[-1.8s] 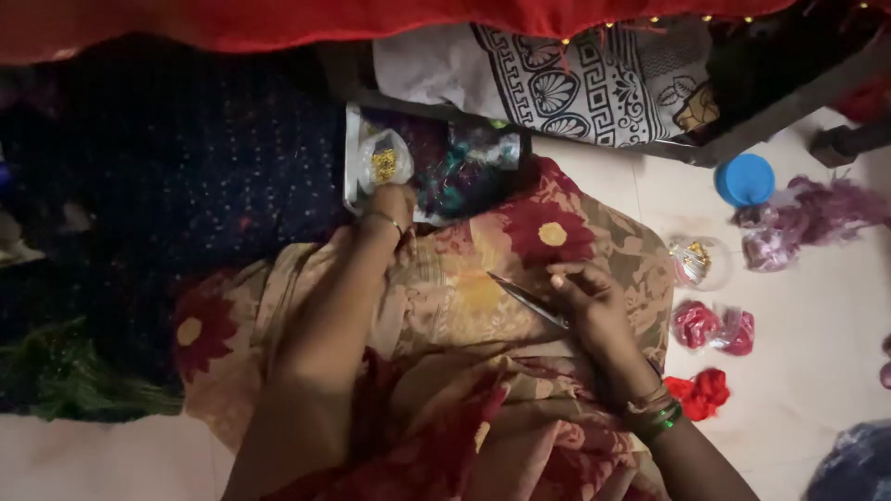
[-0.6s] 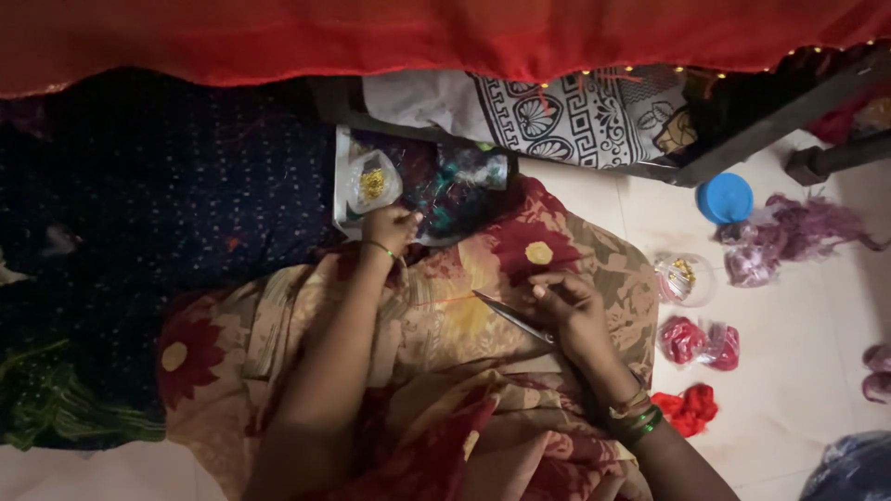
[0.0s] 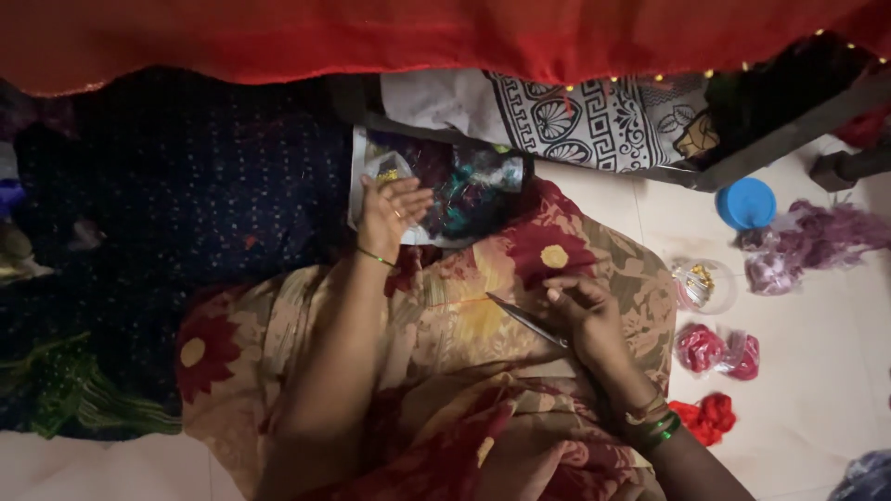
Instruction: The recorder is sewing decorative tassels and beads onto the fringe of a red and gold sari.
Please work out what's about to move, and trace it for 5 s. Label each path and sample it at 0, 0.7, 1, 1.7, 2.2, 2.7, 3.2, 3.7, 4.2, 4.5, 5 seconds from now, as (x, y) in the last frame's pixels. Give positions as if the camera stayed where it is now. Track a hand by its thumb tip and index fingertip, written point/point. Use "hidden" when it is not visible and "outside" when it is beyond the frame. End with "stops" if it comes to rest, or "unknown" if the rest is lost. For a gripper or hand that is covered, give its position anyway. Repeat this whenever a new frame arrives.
red and gold sari: (445, 33) (445, 33) (538, 20) (509, 2) outside outside outside outside outside outside outside
needle with red thread: (544, 288) (550, 270) (544, 163) (520, 186) (542, 203) (527, 254) (616, 296) (673, 304) (697, 325) (682, 302) (527, 266)
left hand: (364, 176)/(417, 185) (422, 180)/(428, 166) (510, 146)/(524, 152) (506, 194)/(518, 182) (498, 183)/(498, 167) (490, 190)/(500, 186) (493, 170)/(503, 173) (494, 170)/(506, 175) (493, 168)/(503, 174) (490, 176)/(492, 176) (496, 278)/(499, 264)
right hand: (553, 294)/(549, 287) (558, 280)/(553, 269) (562, 176)/(555, 162) (527, 197)/(529, 187) (562, 196)/(594, 193) (542, 257)/(538, 247) (627, 309)/(624, 304) (687, 311)/(689, 312) (704, 333)/(707, 337) (684, 307)/(685, 308) (554, 280)/(549, 274)

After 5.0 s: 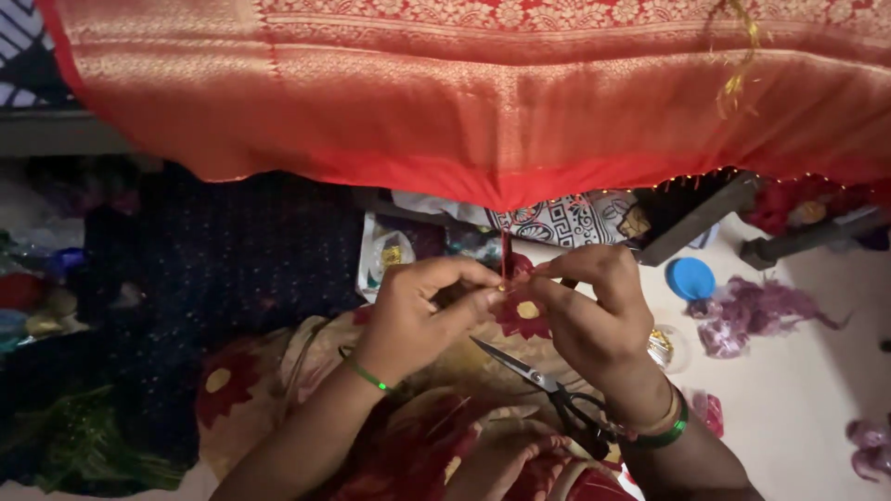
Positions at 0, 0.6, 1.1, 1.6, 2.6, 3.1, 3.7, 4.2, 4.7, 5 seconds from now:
needle with red thread: (515, 281) (511, 287) (512, 293) (492, 315) (547, 261) (507, 237) (506, 244) (496, 254) (503, 235) (491, 230)
left hand: (493, 295)/(495, 285) (487, 300)/(492, 289) (490, 309)/(493, 295) (486, 298)/(491, 292) (473, 232)/(488, 235) (486, 242)/(493, 241) (481, 245)/(489, 244) (481, 254)/(484, 255) (485, 256)/(502, 231) (481, 253)/(478, 243)
right hand: (537, 294)/(531, 284) (532, 304)/(525, 287) (524, 307)/(521, 292) (518, 328)/(495, 311) (558, 271)/(550, 261) (517, 246)/(513, 231) (520, 243)/(516, 243) (507, 263)/(511, 255) (531, 246)/(520, 233) (520, 246)/(501, 204)

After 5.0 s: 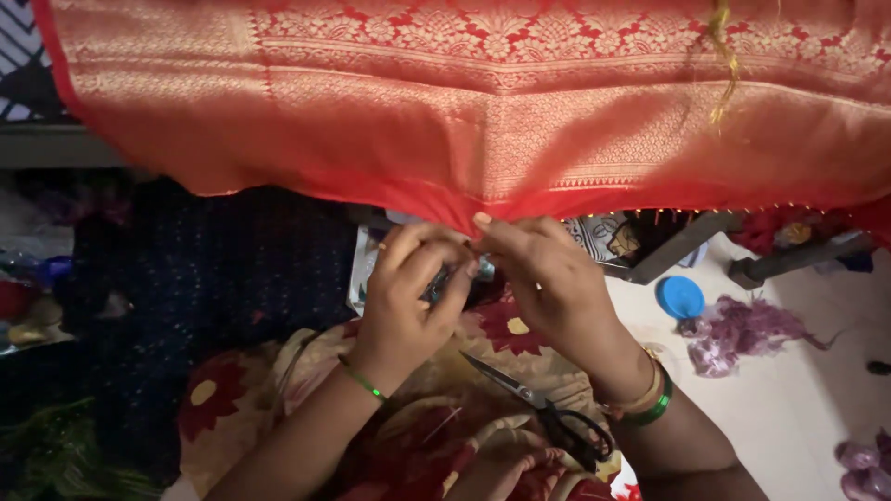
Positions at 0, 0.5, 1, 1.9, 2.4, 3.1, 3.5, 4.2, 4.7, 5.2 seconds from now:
red and gold sari: (490, 120) (486, 119) (483, 125) (482, 120) (477, 125) (480, 125) (486, 121) (482, 120) (479, 94) (476, 105)
black-handled scissors: (535, 398) (535, 398) (535, 398) (535, 398) (535, 398) (535, 398) (535, 398) (535, 398) (535, 391) (578, 416)
needle with red thread: (476, 244) (470, 245) (495, 271) (499, 279) (480, 262) (487, 260) (490, 264) (489, 248) (465, 210) (469, 229)
left hand: (467, 265)/(464, 256) (462, 252)/(453, 247) (485, 280)/(480, 273) (474, 280)/(474, 275) (477, 294)/(479, 275) (475, 276)/(470, 261) (482, 277)/(478, 270) (457, 249)/(450, 249) (464, 212)/(463, 218) (466, 224)/(460, 226)
right hand: (505, 258)/(485, 219) (493, 255)/(478, 233) (503, 279)/(502, 270) (507, 282)/(511, 281) (520, 273)/(502, 263) (506, 262)/(498, 249) (499, 266)/(497, 264) (516, 249)/(509, 247) (573, 432)/(562, 401) (594, 459)/(591, 446)

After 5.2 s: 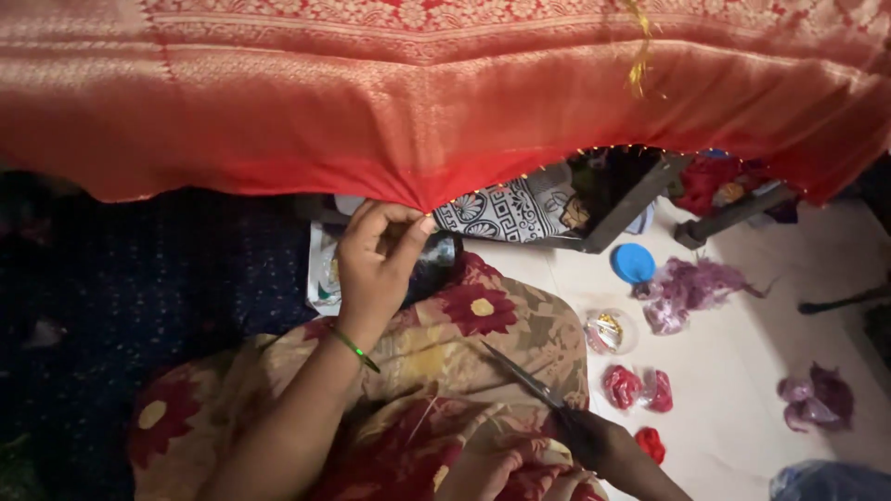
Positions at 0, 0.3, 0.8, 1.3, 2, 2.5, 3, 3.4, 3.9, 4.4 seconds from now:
red and gold sari: (425, 95) (403, 93) (363, 115) stops
black-handled scissors: (553, 399) (532, 332) (510, 309) (503, 369) stops
needle with red thread: (429, 223) (417, 226) (399, 233) (492, 312) (526, 300) (513, 292) (533, 270) (497, 285) (424, 308) (418, 317)
left hand: (426, 218)/(419, 221) (413, 223)/(405, 231) (397, 234)/(391, 237) (492, 316)/(483, 317) (220, 263)/(219, 257) (350, 256)/(346, 256) (338, 252)/(341, 253) (396, 279)/(406, 268) (408, 310)/(415, 295) (410, 323)/(417, 311)
right hand: (569, 440)/(566, 427) (537, 386)/(550, 375) (527, 360)/(527, 345) (539, 378)/(530, 340) (540, 308)/(539, 305) (534, 289)/(525, 282) (542, 281)/(539, 265) (514, 291)/(511, 276) (446, 327)/(443, 313) (439, 335)/(440, 300)

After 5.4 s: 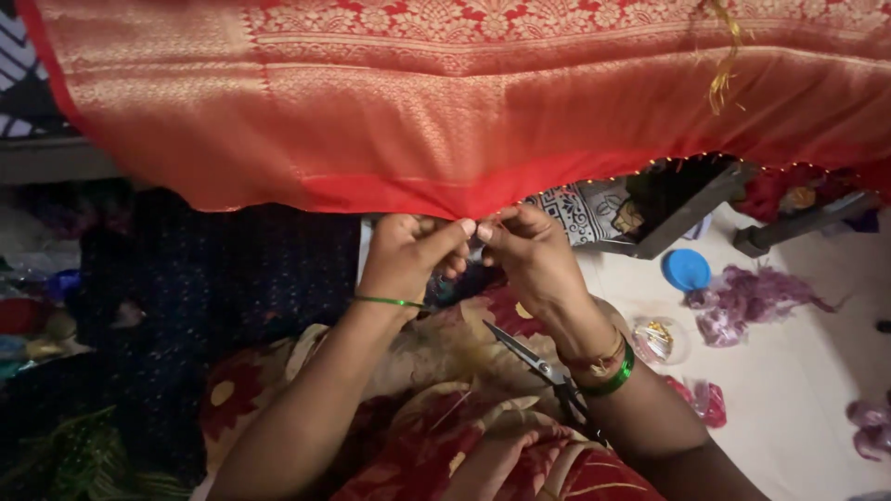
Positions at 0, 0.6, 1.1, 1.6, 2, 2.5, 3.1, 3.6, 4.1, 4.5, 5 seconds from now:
red and gold sari: (480, 106) (461, 113) (457, 114) (468, 102) (462, 103) (467, 104) (451, 119) (451, 121) (451, 122) (457, 115) (458, 107)
needle with red thread: (476, 230) (472, 233) (464, 226) (593, 338) (647, 347) (551, 309) (462, 296) (460, 297) (463, 299) (445, 301) (611, 328)
left hand: (465, 226)/(467, 239) (457, 231)/(465, 240) (457, 226)/(458, 213) (459, 220)/(465, 221) (455, 213)/(463, 219) (455, 257)/(456, 245) (450, 308)/(446, 297) (449, 309)/(445, 295) (456, 313)/(450, 302) (445, 305)/(442, 296) (444, 255)/(459, 258)
right hand: (486, 228)/(482, 220) (482, 239)/(490, 230) (470, 224)/(475, 215) (598, 352)/(594, 341) (655, 352)/(652, 351) (558, 321)/(551, 309) (492, 303)/(476, 292) (494, 305)/(472, 294) (492, 307)/(478, 292) (477, 329)/(447, 298) (619, 336)/(608, 327)

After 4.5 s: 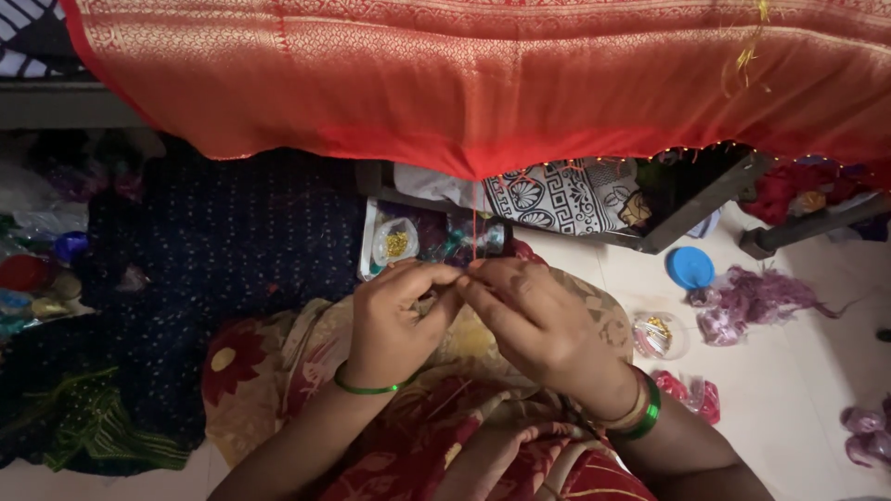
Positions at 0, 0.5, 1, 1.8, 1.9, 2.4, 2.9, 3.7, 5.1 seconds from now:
needle with red thread: (464, 278) (622, 319) (529, 236) (496, 203) (491, 203) (471, 203) (492, 233) (492, 230) (486, 225)
left hand: (461, 284)/(458, 275) (461, 234)/(476, 238) (455, 213)/(471, 219) (476, 229)/(490, 201) (473, 228)/(484, 203) (462, 212)/(455, 210) (478, 233)/(476, 227) (469, 232)/(466, 234) (473, 231)/(463, 225)
right hand: (495, 308)/(466, 275) (630, 328)/(619, 318) (544, 248)/(543, 241) (521, 219)/(505, 201) (518, 212)/(503, 195) (481, 211)/(477, 198) (503, 238)/(499, 223) (511, 230)/(508, 229) (503, 227)/(497, 215)

